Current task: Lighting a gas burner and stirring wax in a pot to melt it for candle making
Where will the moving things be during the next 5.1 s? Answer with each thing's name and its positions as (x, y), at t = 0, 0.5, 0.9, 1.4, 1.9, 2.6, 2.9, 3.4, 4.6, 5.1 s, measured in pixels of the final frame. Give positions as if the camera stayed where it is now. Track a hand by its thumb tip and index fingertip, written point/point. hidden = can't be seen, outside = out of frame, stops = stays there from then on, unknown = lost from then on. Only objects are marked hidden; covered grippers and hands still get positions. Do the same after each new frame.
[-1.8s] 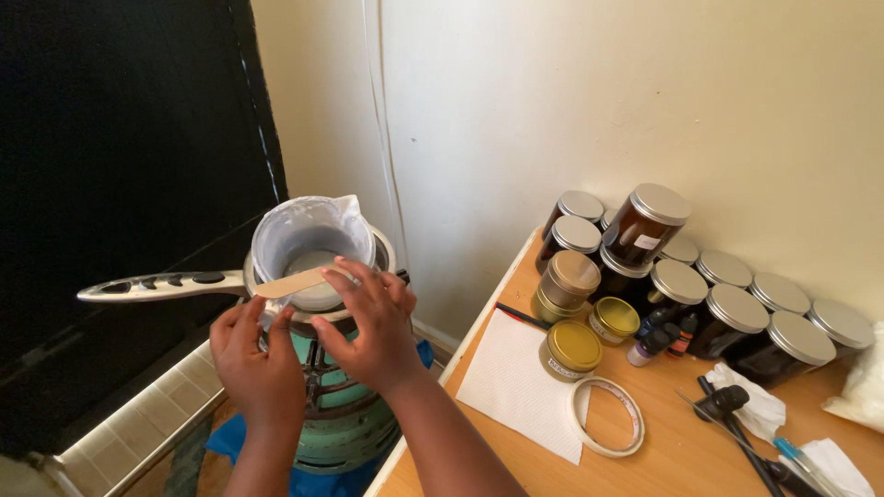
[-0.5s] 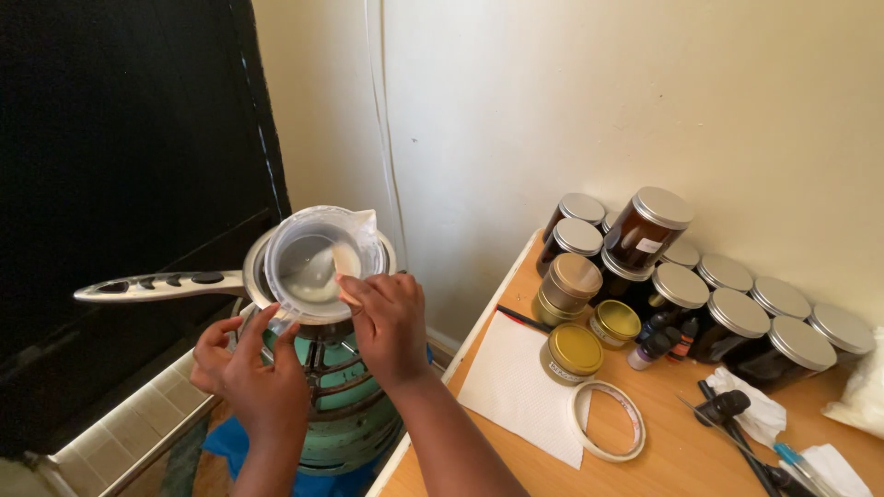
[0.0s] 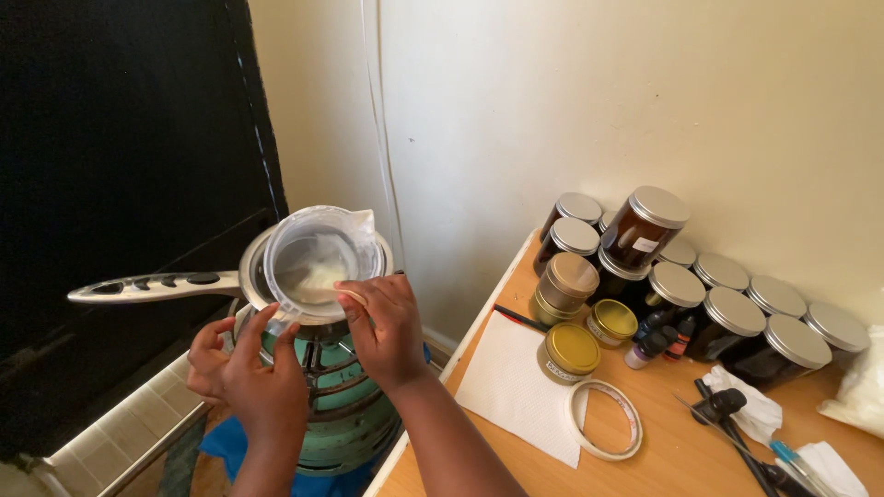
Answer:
wooden stirring stick: (329, 295) (335, 288) (341, 268) (334, 294) (340, 278) (341, 291) (340, 285) (344, 279) (336, 282) (351, 275)
right hand: (344, 298)/(336, 288) (346, 294)/(339, 285) (347, 292)/(340, 277) (347, 295)/(339, 286) (349, 294)/(342, 281) (354, 289)/(346, 282) (352, 290)/(344, 283) (351, 291)/(345, 279) stops

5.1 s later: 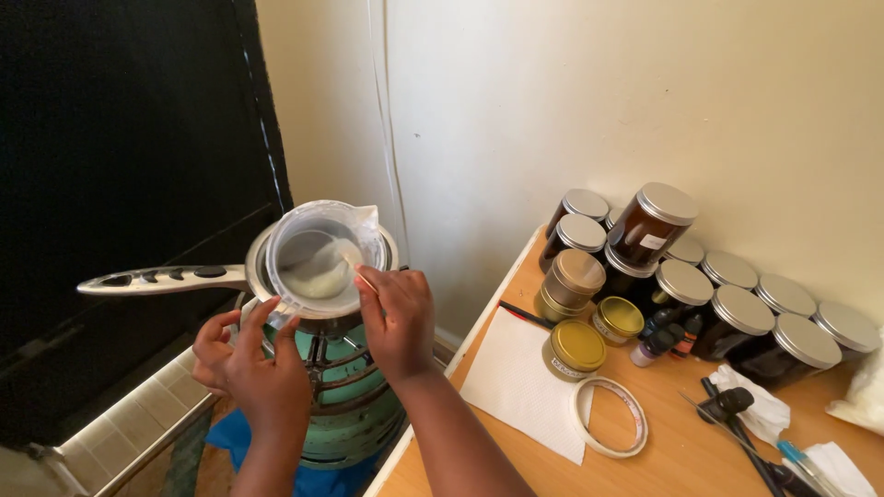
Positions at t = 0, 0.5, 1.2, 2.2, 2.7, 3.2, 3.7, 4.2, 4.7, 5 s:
wooden stirring stick: (356, 271) (348, 283) (355, 272) (344, 289) (341, 280) (361, 270) (353, 276) (344, 281) (347, 263) (347, 267)

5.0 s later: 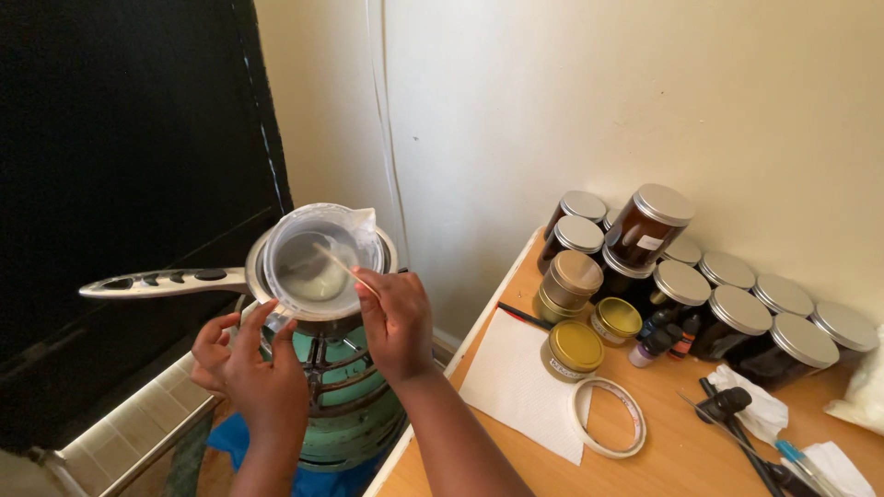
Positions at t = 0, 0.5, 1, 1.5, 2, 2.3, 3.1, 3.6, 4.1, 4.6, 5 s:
wooden stirring stick: (347, 269) (357, 273) (345, 288) (343, 283) (346, 270) (358, 262) (330, 260) (337, 268) stops
clear plastic measuring jug: (323, 261) (324, 262) (323, 262) (323, 262) (322, 261) (319, 261) (304, 251) (317, 255) (309, 260) stops
left hand: (289, 321)/(278, 309) (290, 323)/(279, 309) (289, 323)/(278, 309) (288, 324)/(279, 308) (289, 323)/(278, 309) (284, 322)/(262, 304) (288, 312)/(263, 290) (290, 311)/(273, 286) (283, 315)/(268, 295) stops
right hand: (361, 290)/(354, 274) (363, 283)/(360, 271) (361, 287)/(355, 282) (359, 290)/(353, 281) (362, 289)/(356, 279) (381, 286)/(374, 268) (354, 287)/(341, 269) (357, 283)/(348, 274) (347, 283)/(341, 275) stops

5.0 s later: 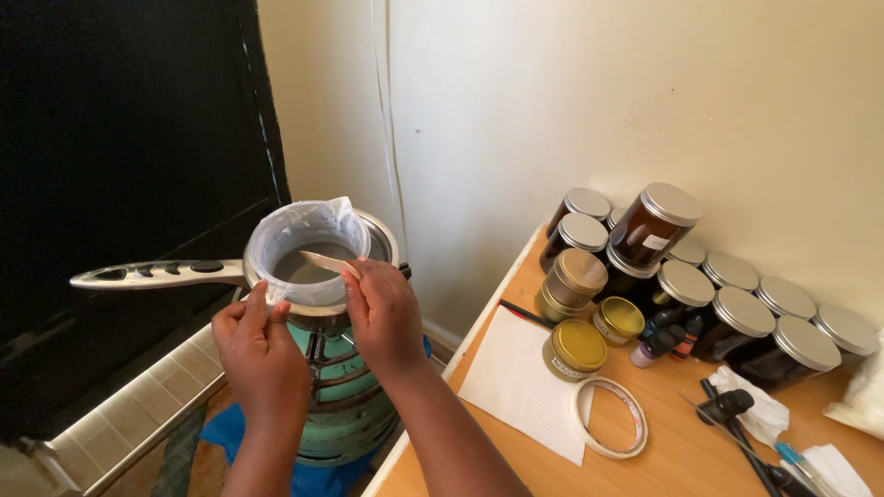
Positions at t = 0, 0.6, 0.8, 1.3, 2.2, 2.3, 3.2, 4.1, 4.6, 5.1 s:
wooden stirring stick: (333, 264) (332, 265) (340, 264) (350, 281) (357, 267) (343, 274) (344, 285) (347, 281) (341, 286) (339, 280)
clear plastic measuring jug: (309, 251) (310, 252) (315, 252) (326, 255) (326, 255) (328, 255) (328, 254) (321, 254) stops
left hand: (276, 309)/(263, 284) (277, 309)/(263, 287) (278, 318)/(273, 286) (283, 320)/(276, 294) (273, 323)/(275, 294) (274, 323)/(277, 294) (282, 318)/(270, 292) (275, 320)/(264, 306) stops

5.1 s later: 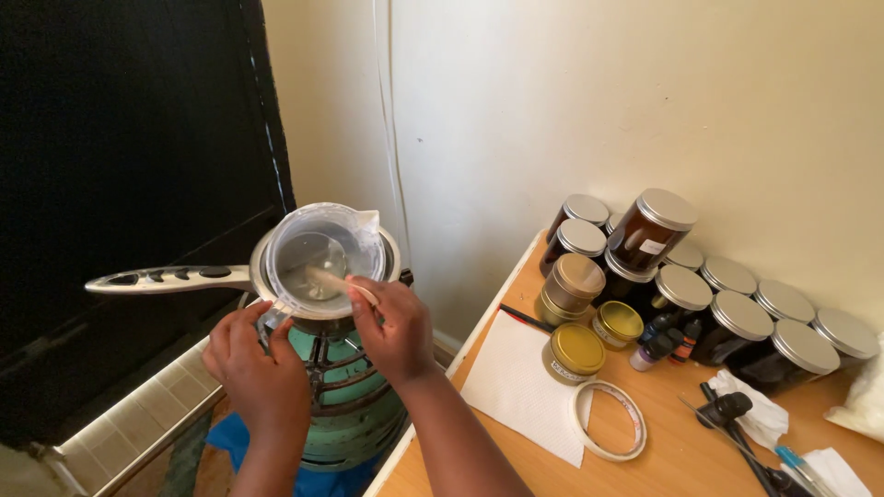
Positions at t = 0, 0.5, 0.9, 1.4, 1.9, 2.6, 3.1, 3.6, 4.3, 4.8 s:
right hand: (354, 295)/(349, 279) (368, 286)/(363, 268) (361, 292)/(354, 281) (358, 294)/(349, 283) (361, 288)/(355, 274) (358, 292)/(352, 283) (355, 295)/(346, 281) (360, 289)/(353, 275) (355, 291)/(351, 278) (357, 292)/(349, 281)

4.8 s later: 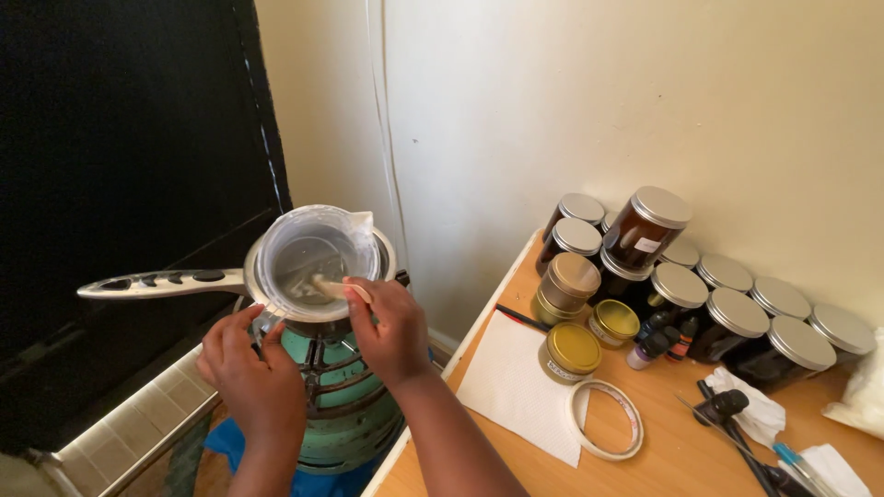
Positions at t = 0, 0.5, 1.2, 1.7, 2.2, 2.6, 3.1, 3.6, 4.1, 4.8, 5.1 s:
wooden stirring stick: (343, 290) (341, 280) (356, 276) (356, 278) (339, 288) (343, 291) (347, 281) (356, 272) (359, 272) (361, 269) (353, 279)
right hand: (352, 294)/(344, 283) (355, 291)/(347, 277) (361, 286)/(359, 271) (362, 287)/(358, 273) (350, 293)/(342, 282) (355, 290)/(349, 286) (357, 290)/(352, 278) (362, 286)/(357, 271) (361, 286)/(358, 270) (371, 285)/(368, 269) (361, 286)/(356, 271)

